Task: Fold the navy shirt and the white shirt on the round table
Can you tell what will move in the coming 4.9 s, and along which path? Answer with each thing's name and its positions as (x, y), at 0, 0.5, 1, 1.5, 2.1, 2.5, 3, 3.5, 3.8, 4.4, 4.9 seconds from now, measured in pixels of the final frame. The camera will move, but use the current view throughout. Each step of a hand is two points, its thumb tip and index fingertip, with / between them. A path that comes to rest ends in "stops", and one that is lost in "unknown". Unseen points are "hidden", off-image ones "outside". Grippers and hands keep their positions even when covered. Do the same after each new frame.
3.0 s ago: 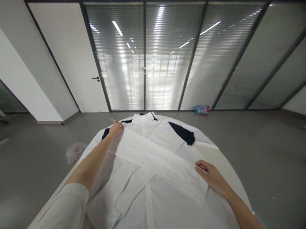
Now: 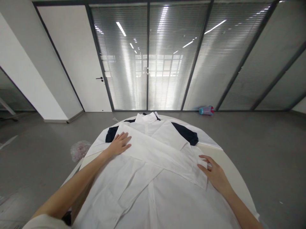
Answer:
white long-sleeved shirt: (150, 169) (150, 170) (150, 172) (150, 175) (150, 179) (150, 178) (150, 176) (150, 175) (150, 176) (151, 170) (151, 167)
left hand: (129, 143)/(131, 136) (111, 152)/(118, 146) (110, 148)/(113, 147) (116, 162)/(115, 160) (108, 180)/(109, 171) (112, 191)/(118, 166) (137, 200)/(144, 178) (127, 213)/(136, 194) outside (141, 116)/(141, 115) (139, 121)/(139, 118)
right hand: (199, 163)/(199, 157) (193, 182)/(193, 174) (196, 184)/(190, 177) (196, 183)/(190, 179) (197, 184)/(190, 179) (183, 168)/(180, 160) (175, 172)/(171, 158) (202, 177)/(198, 166) (201, 161)/(198, 158) (191, 158)/(190, 158) (160, 125)/(158, 124)

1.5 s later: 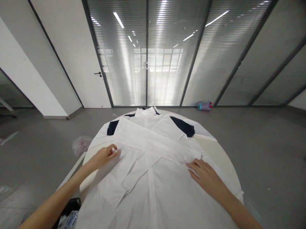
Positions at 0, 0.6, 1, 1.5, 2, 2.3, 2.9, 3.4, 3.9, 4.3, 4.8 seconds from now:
left hand: (118, 152)/(117, 151) (112, 167)/(112, 160) (116, 176)/(120, 155) (138, 183)/(144, 164) (130, 192)/(138, 178) outside/(192, 226) (141, 111)/(140, 110) (139, 116)/(138, 113) (137, 118)/(139, 119) (138, 120)/(139, 119) (136, 118)/(136, 114)
right hand: (191, 169)/(186, 166) (191, 170)/(186, 166) (179, 156)/(177, 150) (172, 161)/(169, 148) (196, 164)/(193, 155) (196, 150)/(193, 148) (188, 148)/(187, 148) (159, 119)/(157, 118) (158, 109)/(157, 110) (155, 112)/(155, 111) (155, 118)/(154, 118)

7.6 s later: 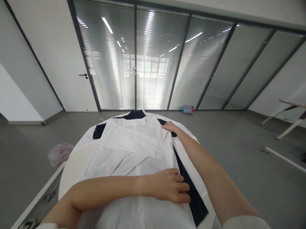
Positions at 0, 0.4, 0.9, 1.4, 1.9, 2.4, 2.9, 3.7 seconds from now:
white long-sleeved shirt: (136, 164) (129, 165) (131, 167) (128, 165) (125, 164) (129, 165) (126, 162) (128, 165)
left hand: (185, 195)/(181, 195) (165, 214)/(158, 212) (152, 225)/(147, 218) (149, 225)/(147, 217) (141, 228)/(138, 222) unknown

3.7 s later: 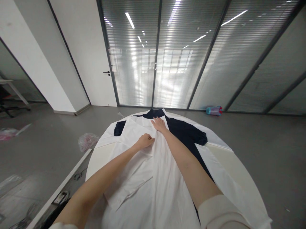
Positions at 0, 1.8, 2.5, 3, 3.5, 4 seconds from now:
white long-sleeved shirt: (146, 167) (144, 167) (141, 170) (141, 171) (144, 172) (159, 173)
left hand: (154, 139)/(151, 142) outside (93, 213)/(92, 190) (87, 226)/(87, 214) outside/(89, 204) outside
right hand: (152, 121)/(154, 118) (153, 123)/(156, 117) (123, 128)/(124, 127) (127, 128)/(126, 124) (130, 123)/(128, 124) (151, 127)/(150, 127)

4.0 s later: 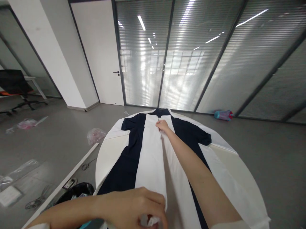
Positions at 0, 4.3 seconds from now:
left hand: (154, 228)/outside (156, 121)/(156, 123)

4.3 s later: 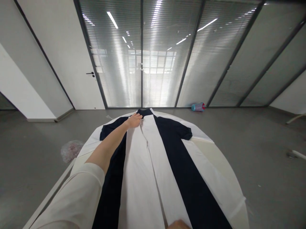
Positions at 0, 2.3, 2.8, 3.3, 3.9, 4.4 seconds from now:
left hand: (139, 123)/(139, 125) (142, 124)/(142, 122) (142, 124)/(142, 119) (143, 128)/(144, 128) (139, 132)/(141, 135) (141, 130)/(143, 123)

